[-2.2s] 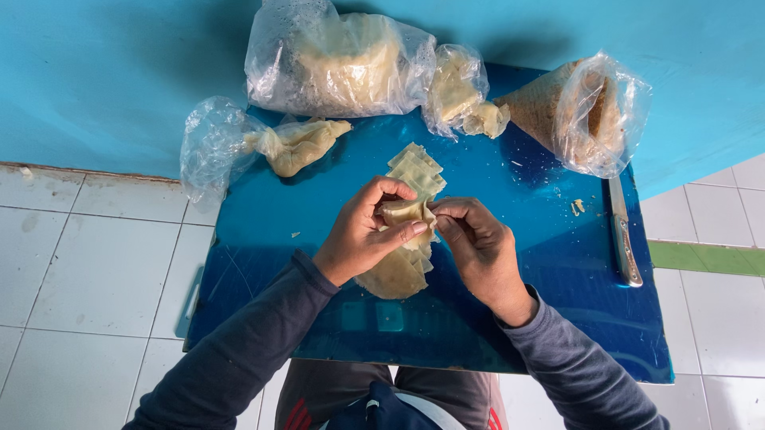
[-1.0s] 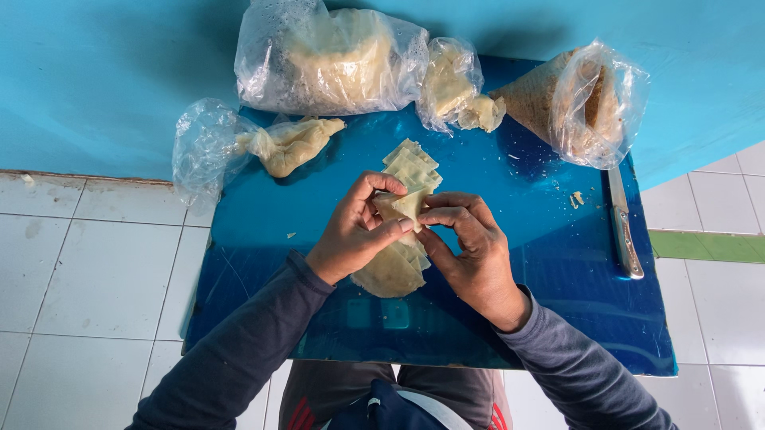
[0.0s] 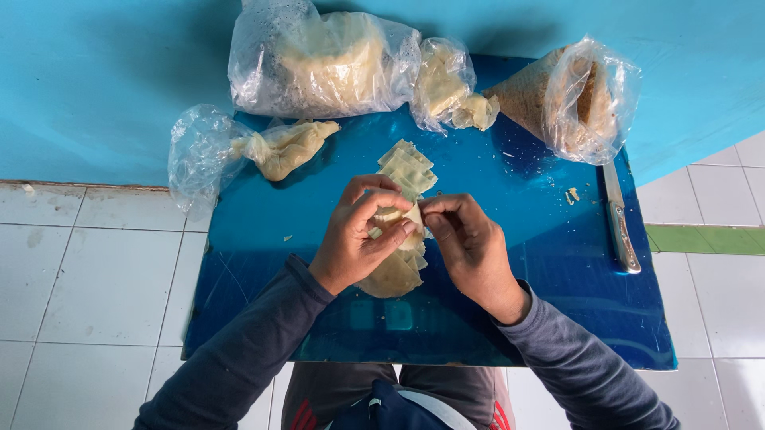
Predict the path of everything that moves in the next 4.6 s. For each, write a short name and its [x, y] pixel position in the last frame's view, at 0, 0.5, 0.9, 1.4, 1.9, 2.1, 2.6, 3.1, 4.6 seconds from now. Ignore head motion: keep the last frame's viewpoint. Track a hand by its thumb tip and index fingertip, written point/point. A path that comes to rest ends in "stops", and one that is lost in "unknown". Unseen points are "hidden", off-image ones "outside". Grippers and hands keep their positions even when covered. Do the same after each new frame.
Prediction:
small stack of pastry wrappers: [397, 221] [396, 225] [396, 226] [392, 227] [398, 217] [396, 208] [362, 168] [367, 170] [393, 183]
thin pastry wrapper: hidden hidden [419, 216] [423, 216] [430, 208] [443, 200] [431, 221] [392, 270] [387, 279]
left hand: [411, 228]/[407, 206] [410, 234]/[408, 221] [395, 222]/[390, 216] [402, 222]/[385, 205] [395, 216]/[380, 200] [381, 201]/[369, 190] [346, 162]/[332, 154] [353, 163]/[341, 156] [387, 176]/[377, 169]
right hand: [427, 223]/[428, 212] [419, 232]/[424, 222] [441, 211]/[441, 205] [441, 208]/[444, 200] [449, 201]/[454, 180] [463, 194]/[472, 171] [439, 222]/[449, 196] [402, 306]/[385, 282] [485, 204]/[479, 198]

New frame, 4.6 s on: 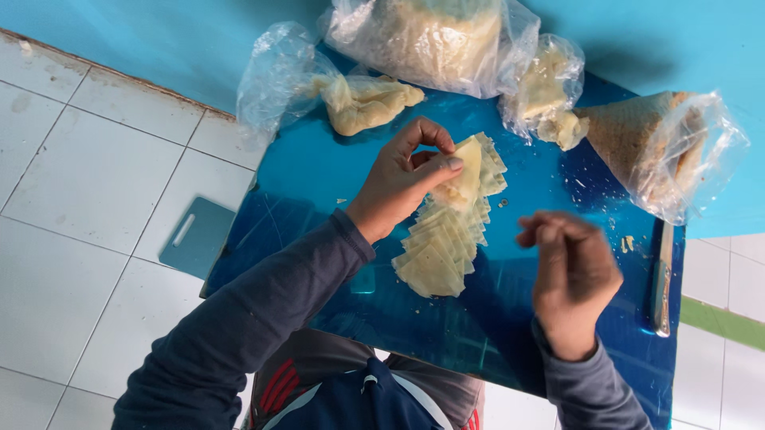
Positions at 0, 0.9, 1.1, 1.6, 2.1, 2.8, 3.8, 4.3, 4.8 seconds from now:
small stack of pastry wrappers: [458, 174] [447, 204] [444, 207] [435, 190] [435, 167] [445, 176] [447, 168] [442, 173] [454, 182]
thin pastry wrapper: hidden [481, 212] [484, 214] [510, 213] [448, 247] [427, 282] [432, 266] [431, 277] [427, 287]
left hand: [455, 166]/[445, 154] [462, 222]/[459, 190] [457, 213]/[452, 192] [432, 179]/[428, 164] [430, 154]/[424, 140] [441, 165]/[433, 150] [443, 158]/[435, 143] [439, 161]/[430, 146] [446, 173]/[442, 157]
right hand: [549, 227]/[545, 219] [488, 219]/[480, 207] [496, 211]/[480, 205] [530, 203]/[518, 199] [455, 263]/[454, 244] [422, 318]/[415, 286] [443, 292]/[440, 270] [424, 309]/[419, 283] [448, 267]/[465, 240]

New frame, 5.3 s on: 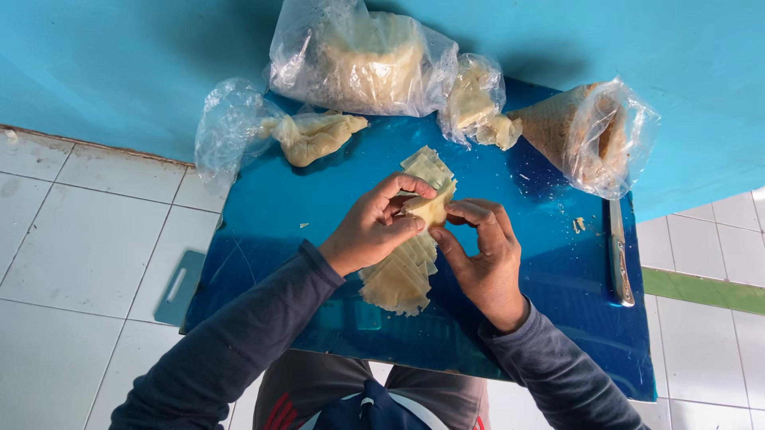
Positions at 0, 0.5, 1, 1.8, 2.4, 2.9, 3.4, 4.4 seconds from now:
small stack of pastry wrappers: [428, 208] [425, 215] [414, 211] [410, 213] [384, 183] stops
thin pastry wrapper: hidden hidden hidden [451, 210] [505, 162] [485, 177] [520, 159] [475, 172]
left hand: [420, 223]/[429, 194] [429, 239]/[434, 201] [424, 225]/[421, 198] [406, 205]/[398, 189] [376, 173]/[365, 157] [373, 172]/[362, 160] [374, 169]/[364, 156] [376, 166]/[368, 155]
right hand: [430, 232]/[450, 208] [439, 227]/[453, 209] [445, 226]/[441, 209] [469, 204]/[459, 196] [515, 152]/[516, 148] [481, 194]/[478, 181] [536, 139]/[538, 135] [467, 187]/[469, 178]

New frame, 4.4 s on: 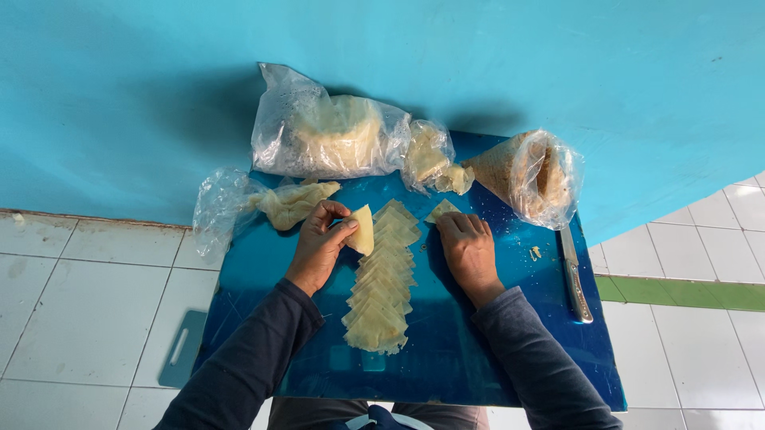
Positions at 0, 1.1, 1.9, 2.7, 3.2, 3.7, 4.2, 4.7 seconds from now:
small stack of pastry wrappers: [360, 231] [376, 250] [387, 256] [375, 246] [376, 246] [392, 247] stops
thin pastry wrapper: hidden hidden [429, 240] [445, 216] [447, 217] [451, 224] stops
left hand: [355, 219]/[347, 210] [383, 258]/[379, 239] [375, 249]/[368, 237] [369, 243]/[363, 233] [371, 241]/[364, 231] [380, 250]/[379, 239] [388, 263]/[389, 241] [390, 269]/[389, 245]
right hand: [439, 227]/[440, 219] [393, 272]/[395, 250] [446, 224]/[436, 224] [447, 227]/[443, 215] [443, 237]/[437, 224] [413, 259]/[421, 233] [395, 272]/[405, 252] [402, 264]/[405, 254]

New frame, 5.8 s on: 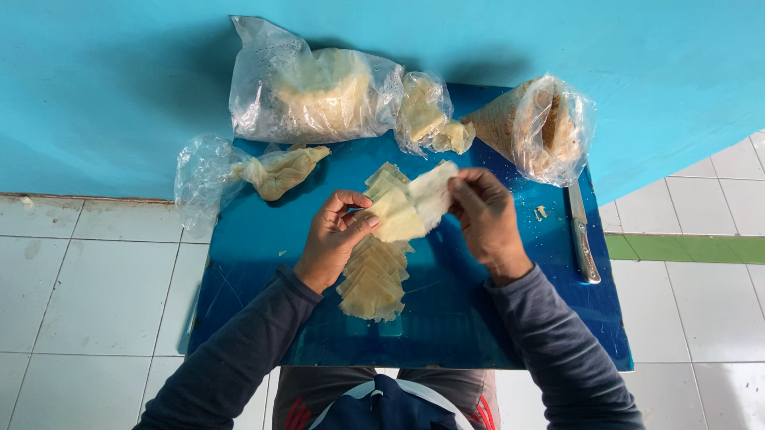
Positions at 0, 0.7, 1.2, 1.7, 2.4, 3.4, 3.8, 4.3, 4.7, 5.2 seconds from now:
small stack of pastry wrappers: [393, 219] [376, 216] [380, 218] [390, 226] [385, 224] [393, 223] [376, 216] stops
thin pastry wrapper: [433, 193] [445, 188] [448, 187] [449, 195] [449, 195] [449, 195] [449, 195] hidden hidden hidden
thin pastry wrapper: hidden hidden hidden hidden hidden [426, 205] [495, 159] [447, 188] [448, 197] [447, 198]
left hand: [375, 220]/[367, 206] [371, 217]/[363, 205] [377, 219]/[371, 207] [384, 232]/[388, 213] [392, 235]/[388, 212] [378, 228]/[371, 216] [367, 220]/[360, 207] stops
right hand: [457, 181]/[452, 177] [446, 196]/[440, 186] [443, 210]/[436, 198] [398, 249]/[405, 220] [399, 240]/[401, 228] [451, 192]/[441, 194] [498, 150]/[498, 146] [443, 207]/[439, 197] [435, 217]/[431, 209] [433, 219]/[429, 208]

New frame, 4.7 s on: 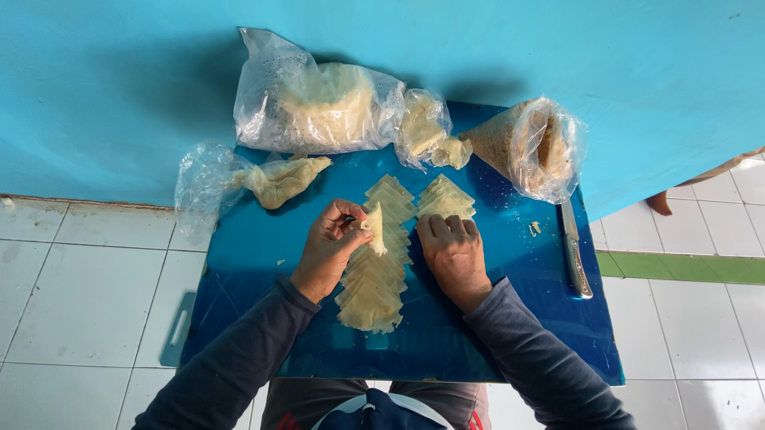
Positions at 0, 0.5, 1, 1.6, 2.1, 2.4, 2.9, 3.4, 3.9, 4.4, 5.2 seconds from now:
small stack of pastry wrappers: [374, 229] [375, 228] [387, 235] [385, 244] [385, 243] [377, 237] [371, 232] [370, 230] [383, 233] [390, 243] [392, 244]
thin pastry wrapper: hidden hidden hidden hidden [409, 235] [438, 217] [444, 216] [447, 216] [446, 221] [446, 221] hidden
left hand: [370, 232]/[362, 220] [370, 233]/[363, 220] [387, 246]/[383, 231] [385, 244]/[382, 230] [379, 241]/[375, 229] [367, 232]/[362, 220] [363, 227]/[358, 218] [366, 228]/[359, 219] [375, 232]/[369, 222] [388, 250]/[392, 233] [377, 240]/[372, 230]
right hand: [432, 229]/[428, 221] [430, 231]/[427, 220] [391, 255]/[402, 233] [402, 247]/[399, 236] [422, 226]/[413, 222] [458, 202]/[451, 199] [453, 204]/[455, 201] [438, 235]/[433, 228] [427, 233]/[430, 218] [393, 264]/[404, 239] [445, 218]/[441, 211]

